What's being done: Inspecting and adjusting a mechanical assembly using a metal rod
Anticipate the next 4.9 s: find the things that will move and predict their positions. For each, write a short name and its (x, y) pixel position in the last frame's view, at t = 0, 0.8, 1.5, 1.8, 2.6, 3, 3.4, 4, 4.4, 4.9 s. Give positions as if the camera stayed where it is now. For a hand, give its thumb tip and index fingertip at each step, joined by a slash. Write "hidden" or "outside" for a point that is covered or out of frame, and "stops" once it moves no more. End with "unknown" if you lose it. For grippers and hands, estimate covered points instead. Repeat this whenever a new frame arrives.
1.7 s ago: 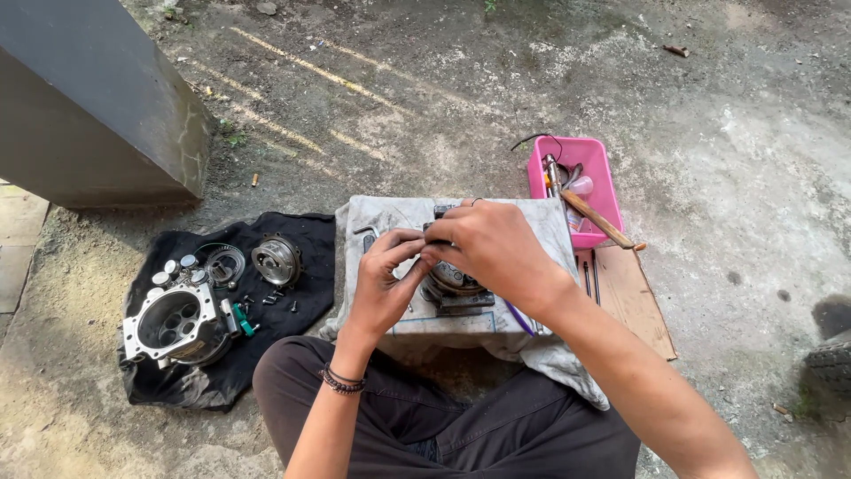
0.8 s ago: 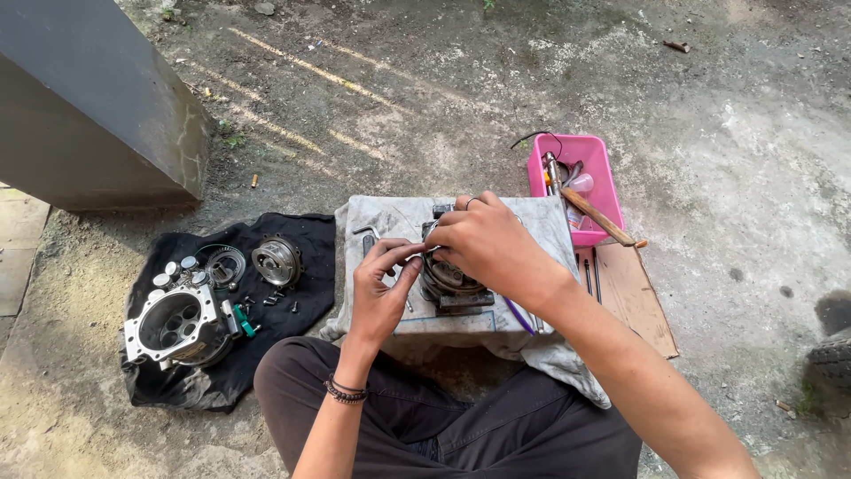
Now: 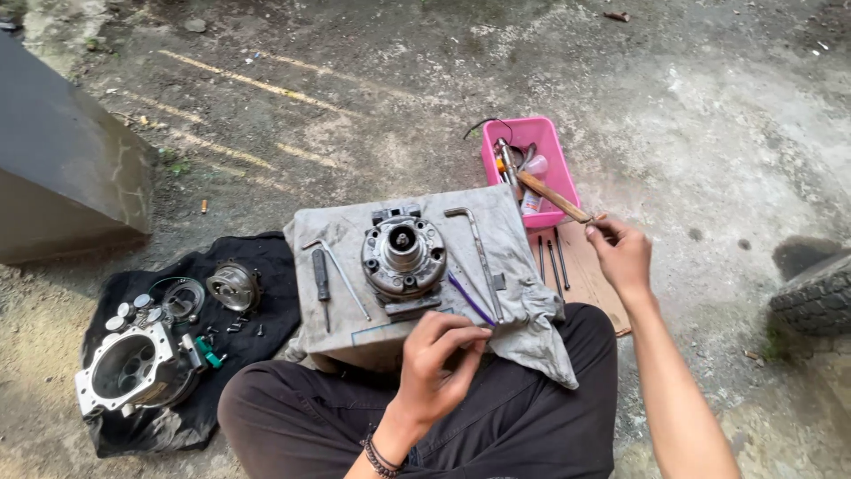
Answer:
long black bolt: (562, 259) (564, 262) (588, 233) (486, 237) (437, 235) hidden hidden hidden hidden hidden
left hand: (480, 344)/(487, 333) (508, 350)/(517, 340) (465, 336)/(473, 324) (430, 282)/(436, 268) (441, 251)/(446, 236) (434, 260)/(428, 212) (431, 262)/(435, 220) (428, 265)/(432, 219) (428, 266)/(433, 222) (420, 272)/(428, 216)
right hand: (591, 231)/(593, 225) (571, 289)/(574, 294) (626, 225)/(628, 214) (516, 209)/(511, 208) (444, 219)/(444, 210) (437, 236)/(435, 229) (445, 255)/(437, 242) (445, 258)/(442, 253) (449, 258)/(453, 258) (444, 261)/(449, 256)

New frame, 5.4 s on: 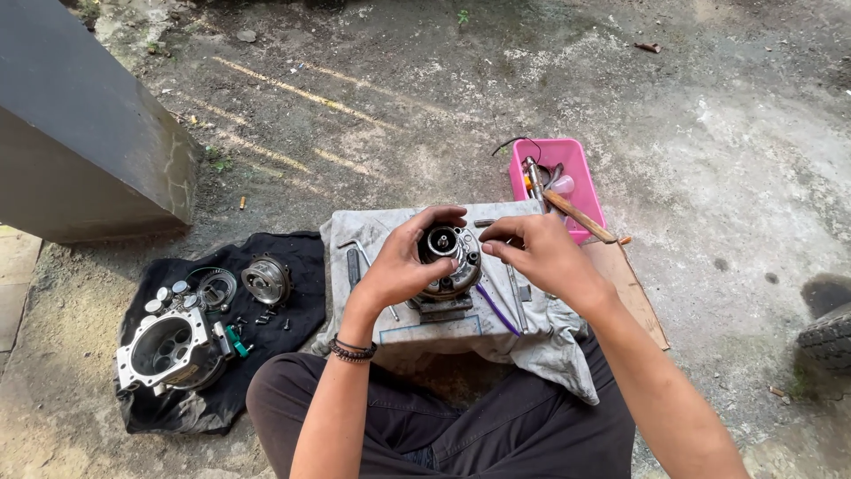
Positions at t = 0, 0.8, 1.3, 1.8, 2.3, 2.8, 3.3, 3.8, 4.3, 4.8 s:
long black bolt: (587, 283) (587, 283) (574, 286) (573, 289) (611, 249) (512, 289) (503, 302) (505, 291) (500, 297) (506, 290)
left hand: (453, 267)/(463, 215) (444, 237)/(447, 202) (460, 255)/(447, 210) (442, 244)/(445, 208) (442, 234)/(444, 216) (528, 264)/(535, 234) (515, 275)/(526, 266) (506, 265)/(513, 257) (488, 264)/(508, 243) (489, 257)/(502, 261)
right hand: (490, 251)/(484, 245) (618, 228)/(614, 234) (574, 316)/(586, 319) (577, 323)/(579, 322) (589, 289)/(586, 280) (505, 333)/(504, 319) (498, 350)/(499, 337) (511, 334)/(511, 312) (514, 354)/(501, 352) (532, 349)/(513, 347)

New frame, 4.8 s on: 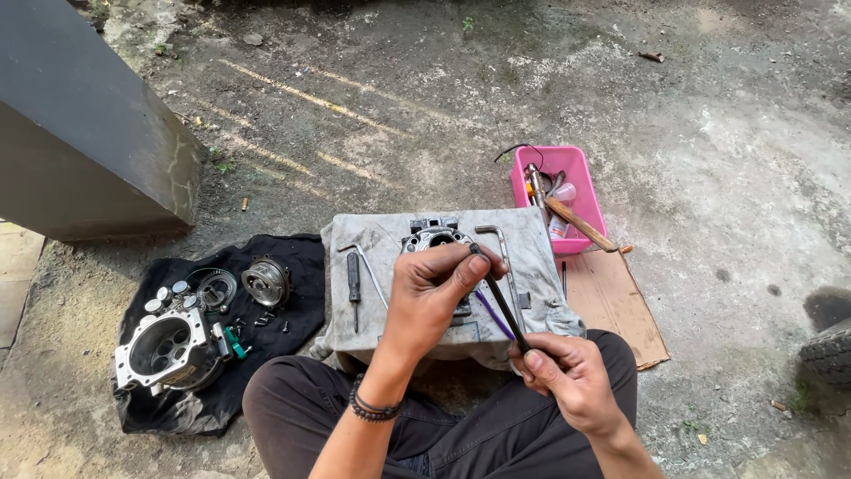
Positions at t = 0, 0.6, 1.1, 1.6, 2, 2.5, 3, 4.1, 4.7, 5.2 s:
long black bolt: (500, 299) (492, 291) (484, 286) (486, 287) (505, 336) (487, 329) (495, 315) (494, 309) (494, 310) (504, 306)
large L-shaped hex wrench: (511, 277) (511, 277) (511, 277) (511, 277) (511, 277) (511, 277) (516, 262) (560, 272) (559, 278) (567, 264)
left hand: (485, 265)/(499, 269) (476, 259)/(493, 252) (458, 248)/(489, 237) (467, 254)/(484, 257) (502, 316)/(525, 317) (489, 321)/(503, 326) (500, 329)/(502, 311) (501, 320)/(499, 301) (502, 319)/(497, 301) (502, 323)/(514, 317)
right hand: (528, 357)/(509, 355) (512, 343)/(510, 325) (513, 343)/(495, 350) (508, 341)/(502, 330) (504, 365)/(489, 369) (490, 355)/(478, 359) (510, 304)/(522, 298) (546, 345)/(549, 322) (543, 350)/(548, 326) (564, 330)/(567, 310)

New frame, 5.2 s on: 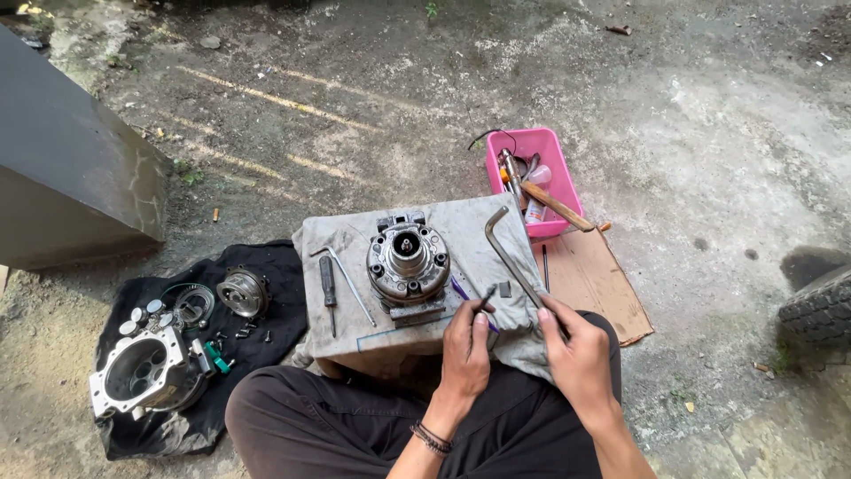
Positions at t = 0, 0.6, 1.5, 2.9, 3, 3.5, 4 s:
long black bolt: (484, 299) (499, 305) (503, 310) (499, 292) (500, 293) (501, 295) (512, 307)
large L-shaped hex wrench: (511, 263) (516, 281) (529, 296) (583, 312) (572, 325) (586, 319) (601, 314)
left hand: (482, 317)/(494, 310) (496, 319)/(505, 328) (502, 321)/(508, 332) (493, 307)/(500, 312) (493, 308)/(500, 311) (497, 310)/(501, 307) (502, 318)/(507, 325)
right hand: (543, 319)/(545, 299) (562, 339)/(560, 316) (569, 352)/(568, 326) (624, 383)/(603, 384) (614, 387)/(596, 391) (625, 388)/(602, 387) (639, 381)/(614, 389)

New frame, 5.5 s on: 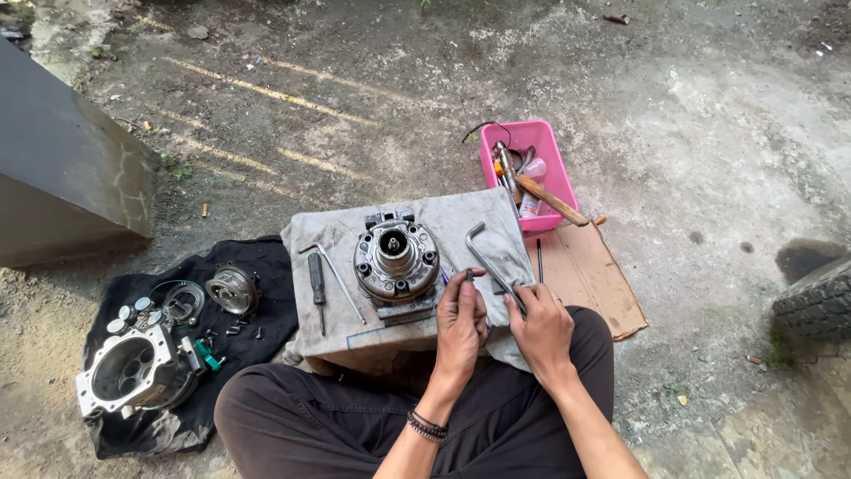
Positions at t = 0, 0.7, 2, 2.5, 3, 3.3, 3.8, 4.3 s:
long black bolt: (469, 282) (463, 305) (494, 386) (494, 393) (493, 392) (496, 393) (493, 383) (489, 380)
left hand: (465, 284)/(481, 274) (461, 296)/(465, 296) (469, 359)/(495, 360) (467, 364)/(496, 369) (466, 365)/(498, 376) (473, 368)/(498, 370) (474, 355)/(498, 368) (469, 358)/(485, 352)
right hand: (507, 298)/(514, 292) (484, 360)/(485, 380) (524, 423)/(530, 449) (523, 438)/(512, 464) (520, 437)/(511, 461) (520, 440)/(507, 463) (515, 427)/(498, 446) (515, 426)/(501, 441)

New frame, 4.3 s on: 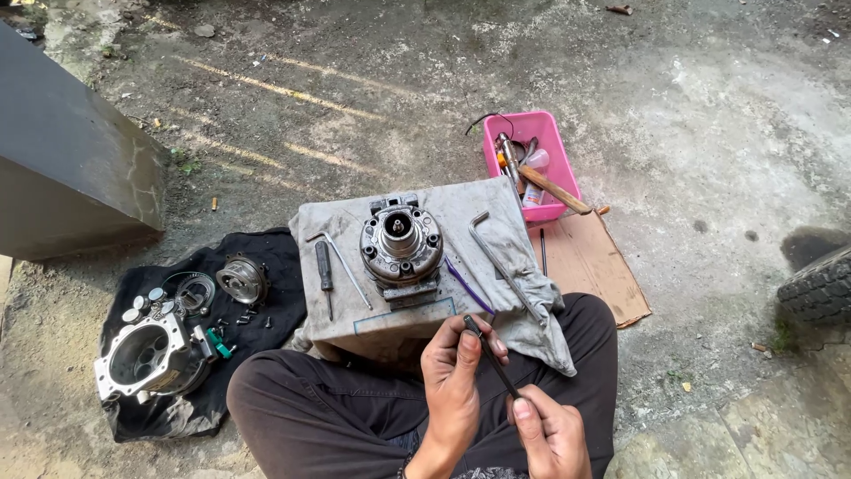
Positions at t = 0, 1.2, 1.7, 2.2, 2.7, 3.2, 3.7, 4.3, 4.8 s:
long black bolt: (493, 361) (484, 305) (478, 240) (450, 207) (421, 197) (417, 209) (420, 204) (423, 198) (420, 210)
left hand: (473, 336)/(489, 332) (519, 346)/(529, 332) (499, 336)/(505, 304) (411, 318)/(410, 300) (398, 313)/(397, 302) (393, 316)/(393, 305) (388, 318)/(388, 309) stops
right hand: (520, 405)/(506, 421) (528, 363)/(530, 346) (529, 260)/(525, 256) (484, 201)/(491, 204) (432, 173)/(438, 166) (420, 177)/(429, 173) (430, 208)/(421, 197) (420, 216)/(420, 211) (428, 220)/(421, 215)

